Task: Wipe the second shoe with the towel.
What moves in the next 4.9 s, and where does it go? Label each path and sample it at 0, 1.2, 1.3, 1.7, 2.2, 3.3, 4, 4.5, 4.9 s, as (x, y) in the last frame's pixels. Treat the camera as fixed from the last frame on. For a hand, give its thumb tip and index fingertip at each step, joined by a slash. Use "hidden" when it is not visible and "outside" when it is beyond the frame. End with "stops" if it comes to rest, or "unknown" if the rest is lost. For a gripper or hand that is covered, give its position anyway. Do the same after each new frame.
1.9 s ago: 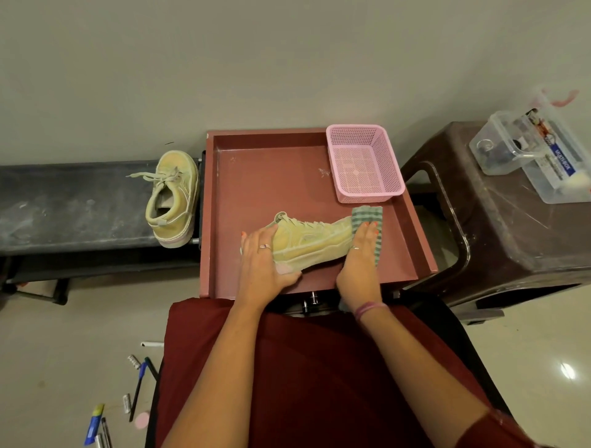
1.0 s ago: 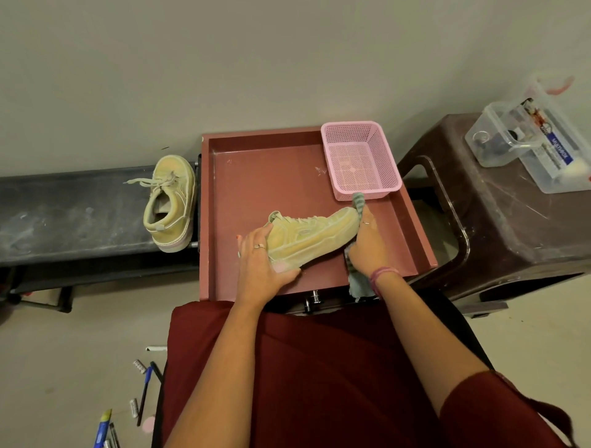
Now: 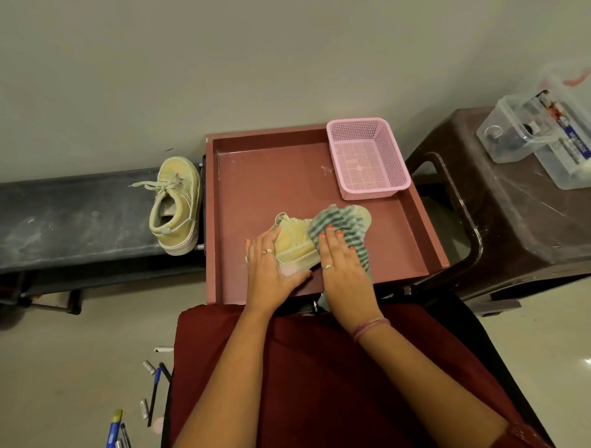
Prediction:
yellow sneaker: (309, 240) (309, 237) (310, 236) (309, 237) (307, 237) (309, 237) (307, 236) (307, 236) (300, 227)
green striped towel: (344, 236) (392, 258) (377, 249) (352, 236) (334, 241) (371, 241) (364, 247) (354, 257) (324, 240)
left hand: (311, 272)/(279, 227) (292, 244)/(294, 209) (305, 240)/(303, 210) (302, 237)/(303, 217) (302, 237)/(302, 216) (305, 237)/(302, 216) (302, 238)/(301, 217) (302, 238)/(302, 217) (296, 235)/(302, 220)
right hand: (338, 266)/(329, 234) (399, 241)/(387, 219) (380, 228)/(365, 210) (349, 256)/(338, 255) (343, 255)/(323, 241) (369, 257)/(349, 247) (364, 248)/(355, 243) (366, 291)/(339, 274) (334, 264)/(316, 252)

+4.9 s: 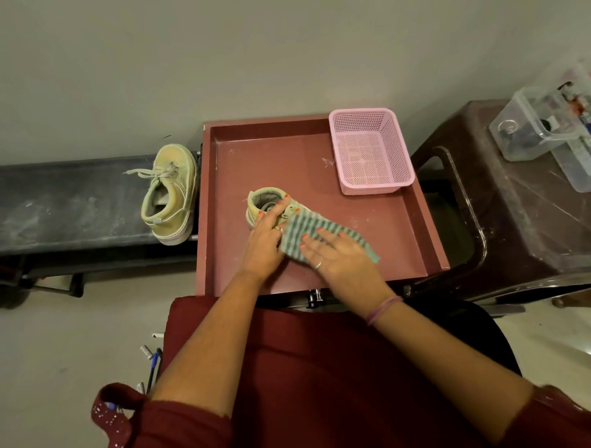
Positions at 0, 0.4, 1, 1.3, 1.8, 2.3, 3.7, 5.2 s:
yellow sneaker: (295, 222) (300, 228) (301, 228) (301, 232) (304, 232) (304, 231) (298, 228) (305, 224)
green striped towel: (319, 236) (348, 255) (333, 252) (373, 252) (356, 256) (352, 247) (343, 271) (376, 278)
left hand: (291, 230)/(297, 214) (279, 229)/(296, 211) (280, 228)/(295, 212) (288, 231)/(296, 210) (310, 254)/(296, 208) (310, 253)/(295, 210) (326, 266)/(291, 234) (351, 275)/(291, 246)
right hand: (328, 262)/(310, 248) (350, 293)/(331, 273) (351, 286)/(322, 269) (403, 269)/(377, 241) (340, 296)/(359, 255) (341, 294)/(352, 246) (348, 276)/(340, 239) (385, 282)/(376, 248)

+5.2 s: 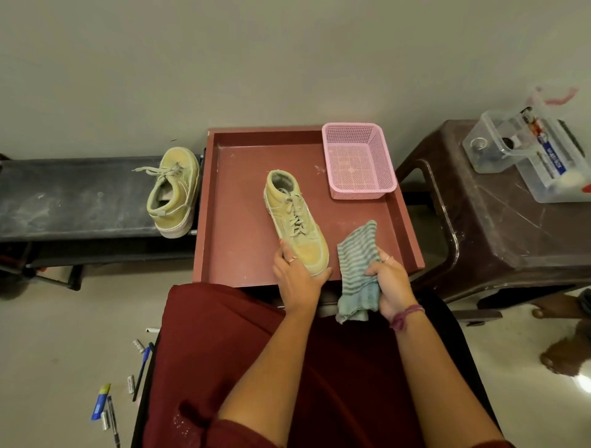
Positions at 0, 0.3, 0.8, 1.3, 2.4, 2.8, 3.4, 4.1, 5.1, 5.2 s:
yellow sneaker: (295, 222) (285, 219) (283, 226) (281, 225) (274, 214) (267, 212) (262, 211) (263, 210) stops
green striped towel: (357, 272) (342, 268) (300, 238) (302, 271) (276, 235) (295, 222) (299, 207) (295, 202) (273, 197) (269, 208)
left hand: (335, 270)/(282, 242) (315, 264)/(279, 243) (283, 277)/(273, 252) (300, 272)/(269, 247) (281, 256)/(256, 234) (267, 239)/(241, 227) (262, 238)/(244, 232) (265, 237)/(243, 230) (269, 237)/(247, 228) (270, 239)/(250, 228)
right hand: (365, 276)/(359, 245) (346, 267)/(342, 235) (316, 279)/(296, 235) (307, 276)/(299, 235) (304, 249)/(273, 235) (300, 238)/(293, 200) (307, 235)/(302, 192) (303, 229)/(290, 188) (291, 221)/(259, 196) (295, 227)/(258, 208)

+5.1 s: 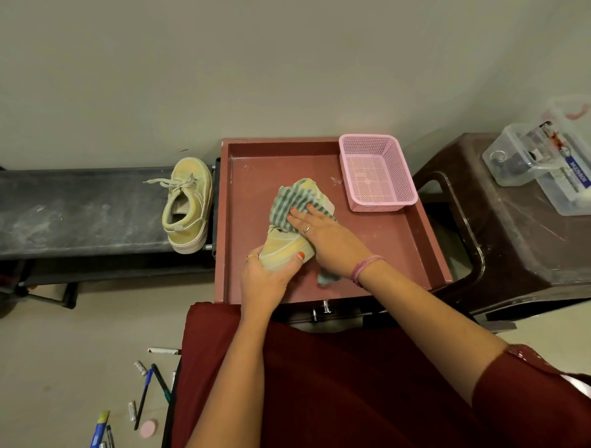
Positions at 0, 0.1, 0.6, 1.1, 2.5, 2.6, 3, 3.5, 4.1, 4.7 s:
green striped towel: (301, 211) (297, 222) (293, 233) (299, 227) (370, 242) (363, 240) (307, 232) (327, 215) (327, 215) (321, 198)
left hand: (298, 254)/(273, 243) (300, 255)/(276, 244) (306, 255)/(279, 245) (307, 260)/(279, 249) (300, 251)/(275, 242) (297, 249)/(273, 243) (286, 245)/(281, 251) (287, 245)/(278, 253) (307, 257)/(282, 249) (308, 263)/(277, 243)
right hand: (320, 236)/(286, 210) (325, 242)/(285, 222) (315, 243)/(281, 228) (297, 234)/(284, 228) (375, 226)/(351, 202) (364, 230)/(346, 198) (316, 275)/(300, 233) (334, 239)/(320, 197) (338, 237)/(319, 197) (333, 221)/(317, 189)

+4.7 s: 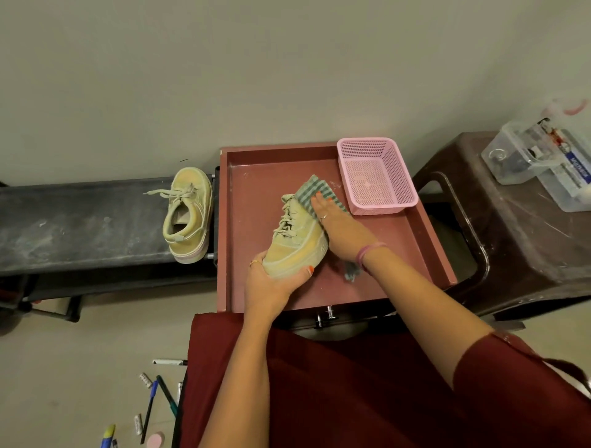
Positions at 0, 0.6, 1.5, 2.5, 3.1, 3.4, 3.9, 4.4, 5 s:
yellow sneaker: (296, 233) (296, 234) (290, 233) (298, 241) (302, 243) stops
green striped towel: (320, 203) (316, 211) (322, 226) (327, 235) (355, 253) (329, 240) (348, 244) (346, 233) (324, 252)
left hand: (310, 269)/(278, 250) (307, 268)/(275, 251) (294, 270)/(277, 260) (289, 261)/(278, 247) (294, 267)/(284, 254) (292, 269)/(283, 253) (295, 273)/(288, 259) (294, 274)/(288, 259) (292, 269)/(286, 256)
right hand: (333, 226)/(316, 194) (345, 239)/(309, 212) (329, 261)/(318, 211) (335, 282)/(317, 232) (354, 249)/(345, 215) (336, 277)/(320, 240) (344, 239)/(336, 215) (352, 252)/(348, 212) (326, 296)/(321, 247)

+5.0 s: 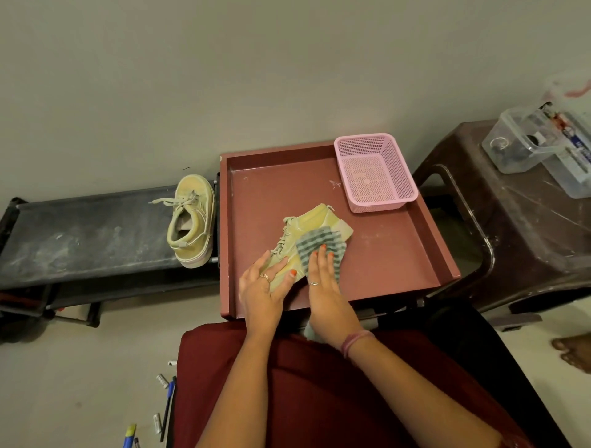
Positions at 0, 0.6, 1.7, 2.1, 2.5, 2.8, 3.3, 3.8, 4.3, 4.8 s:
yellow sneaker: (301, 245) (304, 244) (293, 248) (296, 249) (314, 239) (313, 243) (319, 241) (316, 242) (319, 237) (324, 232)
green striped towel: (322, 251) (356, 256) (347, 237) (356, 259) (374, 242) (354, 218) (347, 205) (339, 207) (367, 218) (368, 250)
left hand: (291, 269)/(285, 257) (301, 271)/(281, 251) (329, 254)/(299, 208) (330, 262)/(310, 213) (340, 261)/(315, 200) (338, 266)/(318, 205) (344, 264)/(320, 201) (335, 266)/(312, 204) stops
right hand: (326, 295)/(319, 247) (356, 249)/(340, 222) (359, 263)/(342, 222) (358, 259)/(343, 224) (378, 247)/(360, 204) (376, 252)/(346, 208) (376, 239)/(339, 193) (371, 244)/(332, 203) (368, 265)/(355, 224) (375, 252)/(359, 199)

